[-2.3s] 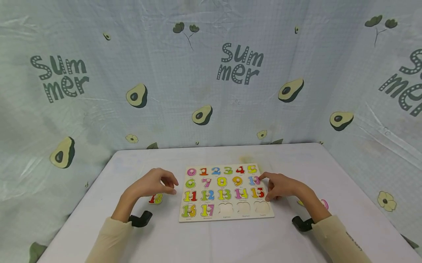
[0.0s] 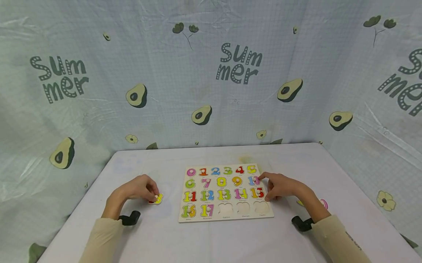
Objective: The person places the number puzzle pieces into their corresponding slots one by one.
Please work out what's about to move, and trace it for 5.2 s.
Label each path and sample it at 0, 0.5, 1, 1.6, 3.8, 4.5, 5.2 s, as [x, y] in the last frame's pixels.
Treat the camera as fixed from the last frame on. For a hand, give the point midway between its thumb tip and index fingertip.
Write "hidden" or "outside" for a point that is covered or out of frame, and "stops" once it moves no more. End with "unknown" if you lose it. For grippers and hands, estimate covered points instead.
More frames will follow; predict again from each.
red and yellow number 18 puzzle piece: [156, 199] [157, 198] [160, 195] [167, 192] hidden [226, 209] [226, 210]
left hand: [154, 198] [155, 197] [157, 195] [165, 193] unknown

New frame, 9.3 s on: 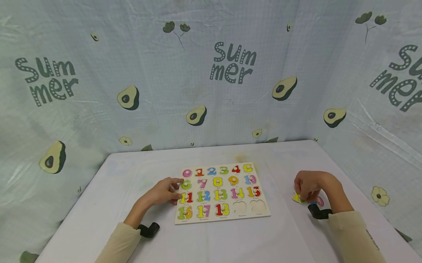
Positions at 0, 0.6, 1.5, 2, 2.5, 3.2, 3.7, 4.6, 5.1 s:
yellow and green number 19 puzzle piece: [300, 198] [298, 194] [271, 191] [253, 200] [244, 205] [243, 209] stops
right hand: [299, 198] [294, 194] [267, 190] [248, 198] [240, 204] [239, 208] stops

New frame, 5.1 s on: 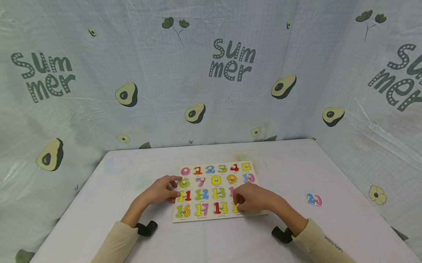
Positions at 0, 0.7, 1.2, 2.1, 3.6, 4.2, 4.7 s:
blue and pink number 20 puzzle piece: [314, 199] [314, 199] [314, 199] [314, 199] [268, 187] [260, 192] [257, 202]
right hand: [234, 207] [235, 202] [263, 190] [308, 199] [265, 187] [258, 193] [253, 201]

